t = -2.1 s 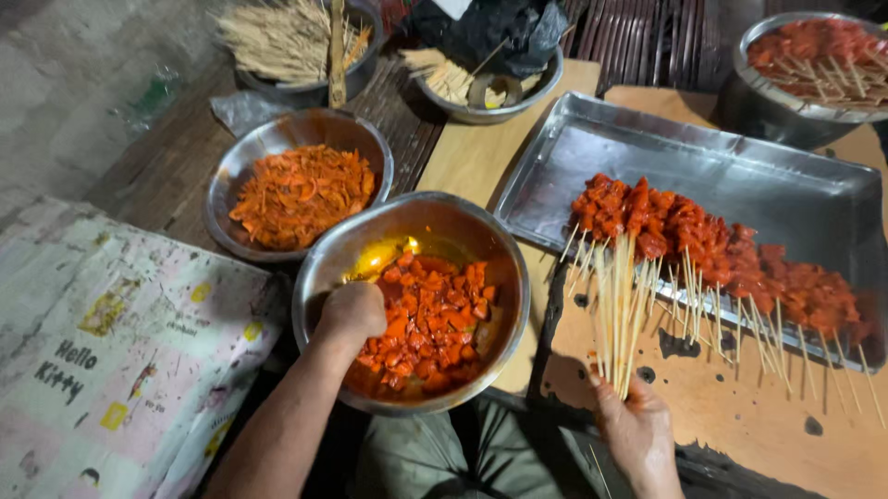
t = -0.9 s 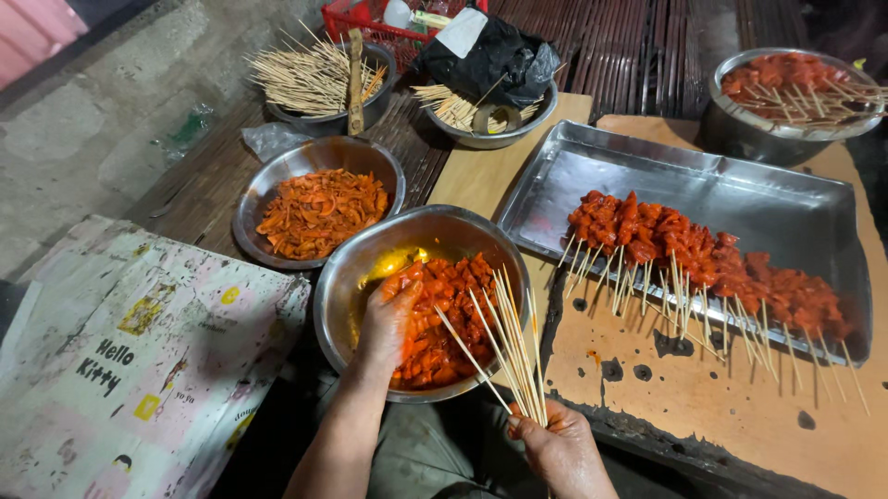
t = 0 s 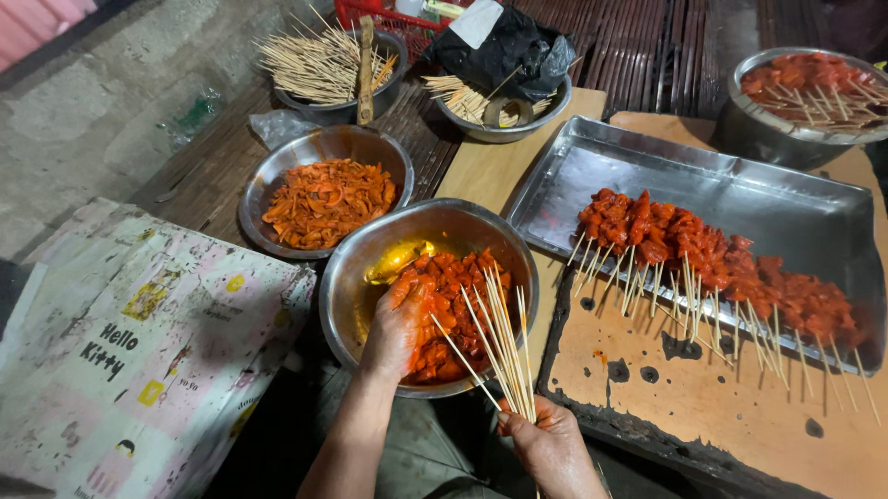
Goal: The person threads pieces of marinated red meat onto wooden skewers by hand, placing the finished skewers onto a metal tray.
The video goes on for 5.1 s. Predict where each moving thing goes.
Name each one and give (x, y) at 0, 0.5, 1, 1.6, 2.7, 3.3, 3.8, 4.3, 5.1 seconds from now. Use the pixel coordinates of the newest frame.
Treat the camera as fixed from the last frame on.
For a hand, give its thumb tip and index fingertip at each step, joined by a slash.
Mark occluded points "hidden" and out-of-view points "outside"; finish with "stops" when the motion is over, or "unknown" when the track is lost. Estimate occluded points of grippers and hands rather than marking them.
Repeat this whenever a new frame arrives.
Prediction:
bundle of bare wooden skewers: (509, 355) (500, 327) (529, 323) (531, 326) (532, 359) (521, 359) (495, 347) (534, 327) (510, 347)
wooden skewer threaded with red meat: (466, 363) (455, 330) (480, 317) (483, 318) (479, 364) (472, 369) (450, 347) (485, 325) (464, 349)
left hand: (420, 286)/(428, 267) (453, 329)/(472, 331) (412, 357)/(414, 349) (408, 321)/(416, 307) (413, 283)/(421, 269) (424, 299)/(427, 288) (445, 321)/(450, 317) (411, 339)/(419, 337) (417, 283)/(424, 268)
right hand: (503, 416)/(496, 411) (487, 389)/(482, 390) (515, 371)/(506, 371) (516, 373)/(508, 372) (528, 426)/(523, 421) (519, 426)/(513, 422) (488, 408)/(485, 412) (520, 386)/(514, 386) (502, 406)/(497, 410)

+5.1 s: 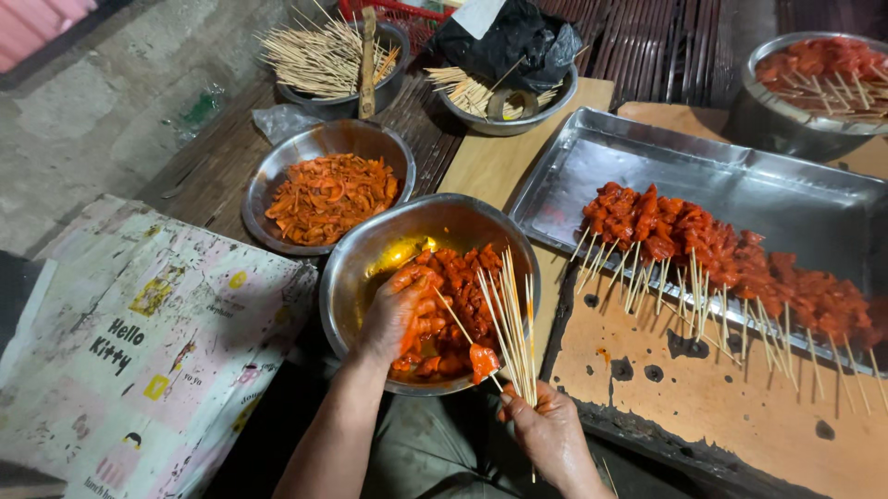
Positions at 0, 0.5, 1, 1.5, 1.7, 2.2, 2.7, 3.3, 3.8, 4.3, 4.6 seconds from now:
bundle of bare wooden skewers: (516, 340) (510, 343) (499, 342) (498, 311) (549, 306) (553, 321) (519, 342) (506, 329) (589, 304) (615, 300) (625, 299)
wooden skewer threaded with red meat: (470, 341) (465, 346) (462, 349) (448, 314) (498, 303) (504, 317) (473, 343) (470, 346) (533, 300) (554, 293) (563, 291)
left hand: (423, 274)/(431, 259) (414, 271)/(425, 260) (420, 284)/(431, 272) (445, 311)/(449, 303) (418, 300)/(419, 280) (453, 337)/(457, 336) (427, 270)/(440, 257) (445, 304)/(459, 292) (448, 326)/(454, 321) (469, 331)/(473, 332) (444, 314)/(447, 309)
right hand: (508, 398)/(502, 402) (505, 405)/(500, 405) (494, 403)/(490, 394) (483, 369)/(478, 369) (529, 364)/(524, 367) (535, 376)/(531, 388) (513, 403)/(508, 402) (504, 395)/(500, 398) (565, 362)/(561, 366) (586, 359)/(581, 364) (595, 359)/(589, 359)

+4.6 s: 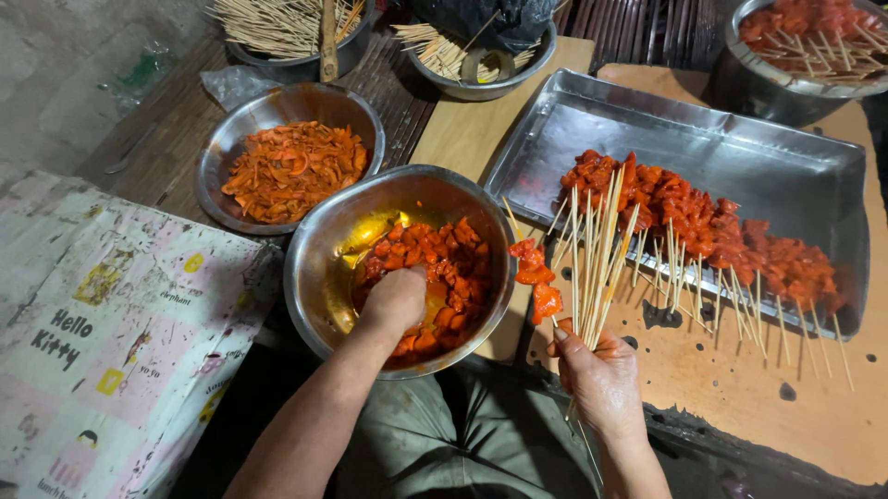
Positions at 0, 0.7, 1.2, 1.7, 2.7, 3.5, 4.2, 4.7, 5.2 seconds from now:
bundle of bare wooden skewers: (594, 270) (537, 291) (572, 279) (564, 277) (501, 325) (472, 319) (463, 289) (456, 298) (489, 295)
wooden skewer threaded with red meat: (531, 265) (483, 290) (517, 276) (510, 274) (453, 326) (427, 323) (415, 299) (409, 294) (433, 291)
left hand: (411, 291)/(415, 286) (401, 265)/(409, 252) (407, 278)/(416, 272) (413, 285)/(419, 284) (388, 254)/(393, 229) (389, 273)/(397, 255) (403, 290)/(408, 275) (416, 280)/(414, 262) (392, 285)/(417, 271)
right hand: (563, 334)/(557, 334) (520, 353)/(516, 358) (550, 345)/(544, 337) (542, 340)/(535, 342) (501, 388)/(496, 388) (467, 384)/(463, 377) (446, 358)/(444, 353) (441, 363)/(437, 355) (468, 351)/(460, 353)

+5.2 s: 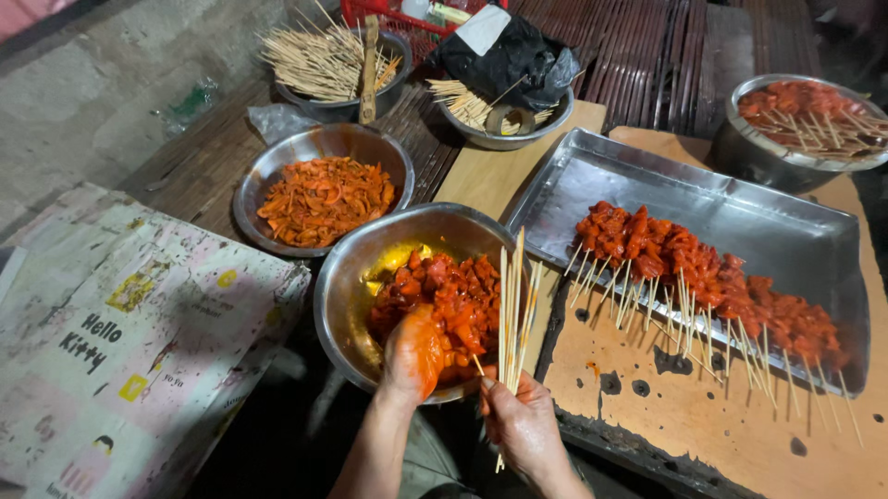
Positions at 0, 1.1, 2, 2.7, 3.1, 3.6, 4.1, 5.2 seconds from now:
bundle of bare wooden skewers: (513, 326) (533, 318) (761, 283) (758, 333) (545, 357) (526, 354) (502, 363) (568, 317)
wooden skewer threaded with red meat: (459, 319) (474, 307) (700, 262) (727, 286) stops
wooden skewer threaded with red meat: hidden hidden hidden hidden hidden (485, 350) (460, 367) (527, 312)
left hand: (426, 308)/(448, 298) (433, 315)/(412, 286) (450, 320)/(440, 295) (404, 269)/(409, 257) (419, 279)/(419, 278) (426, 293)/(423, 268) (419, 288)/(427, 273) (445, 264)/(449, 257)
right hand: (491, 379)/(484, 380) (509, 375)/(499, 372) (714, 341)/(704, 341) (704, 395)/(703, 385) (550, 423)/(540, 414) (519, 421)/(516, 422) (499, 430)/(499, 424) (547, 374)/(549, 372)

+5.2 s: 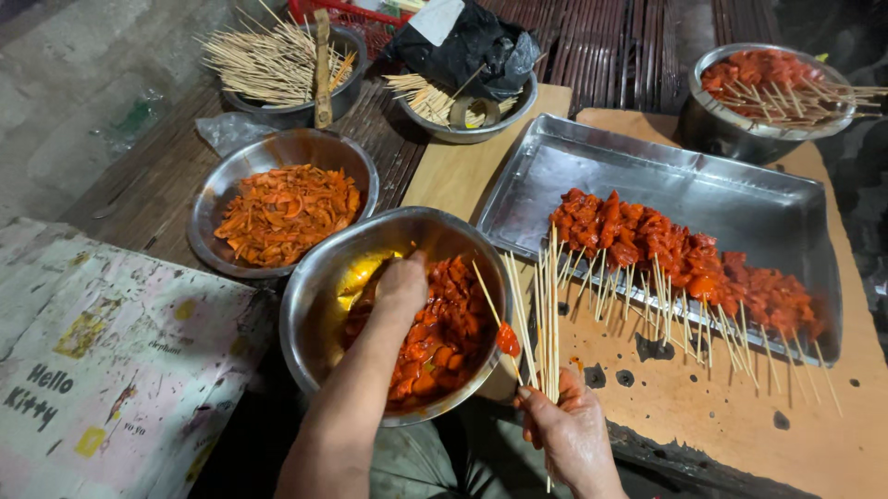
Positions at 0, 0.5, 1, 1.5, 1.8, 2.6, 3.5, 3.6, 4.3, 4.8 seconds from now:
bundle of bare wooden skewers: (542, 326) (520, 338) (478, 358) (466, 345) (521, 327) (524, 337) (475, 358) (476, 359) (482, 330) (568, 322)
wooden skewer threaded with red meat: (499, 324) (478, 337) (439, 365) (428, 364) (480, 328) (481, 333) (435, 367) (436, 367) (439, 354) (523, 317)
left hand: (415, 275)/(419, 266) (412, 292)/(414, 286) (387, 293)/(393, 279) (399, 322)/(405, 308) (421, 310)/(421, 284) (397, 341)/(398, 340) (387, 288)/(401, 277) (386, 296)/(401, 285) (410, 316)/(424, 307) (452, 326)/(452, 338)
right hand: (525, 388)/(527, 387) (508, 403)/(509, 396) (479, 428)/(478, 418) (461, 418)/(465, 414) (509, 395)/(507, 387) (512, 401)/(515, 397) (476, 429)/(477, 421) (475, 428)/(476, 419) (479, 408)/(477, 397) (551, 389)/(551, 385)

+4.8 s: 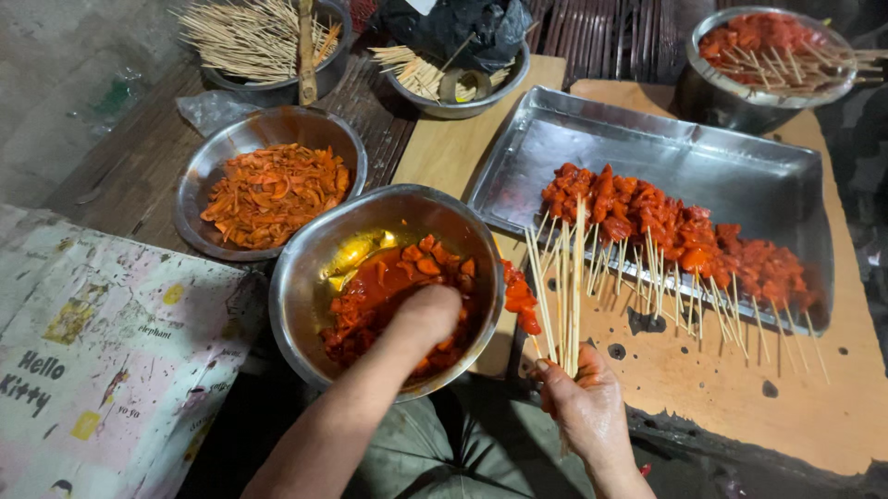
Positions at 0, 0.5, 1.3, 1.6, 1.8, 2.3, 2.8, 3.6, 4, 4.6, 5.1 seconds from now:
bundle of bare wooden skewers: (563, 298) (481, 335) (460, 325) (459, 324) (459, 312) (516, 306) (494, 324) (482, 329) (476, 336) (464, 342) (458, 344)
wooden skewer threaded with red meat: (518, 294) (440, 343) (417, 342) (415, 338) (413, 328) (465, 309) (445, 332) (434, 337) (429, 348) (419, 355) (412, 359)
left hand: (448, 305)/(448, 317) (386, 269)/(399, 260) (387, 306)/(403, 282) (370, 275)/(385, 257) (382, 282)/(399, 271) (385, 353)/(392, 349) (364, 321)/(367, 318) (380, 298)/(387, 285) (377, 289)/(380, 267) (367, 287)/(369, 267) (360, 289)/(357, 274)
right hand: (546, 365)/(546, 361) (480, 407)/(480, 398) (457, 394)/(459, 385) (451, 394)/(454, 387) (454, 387)/(454, 378) (503, 377)/(504, 371) (486, 396)/(489, 392) (476, 401)/(479, 394) (476, 409)/(475, 400) (464, 413)/(466, 406) (458, 419)/(462, 413)

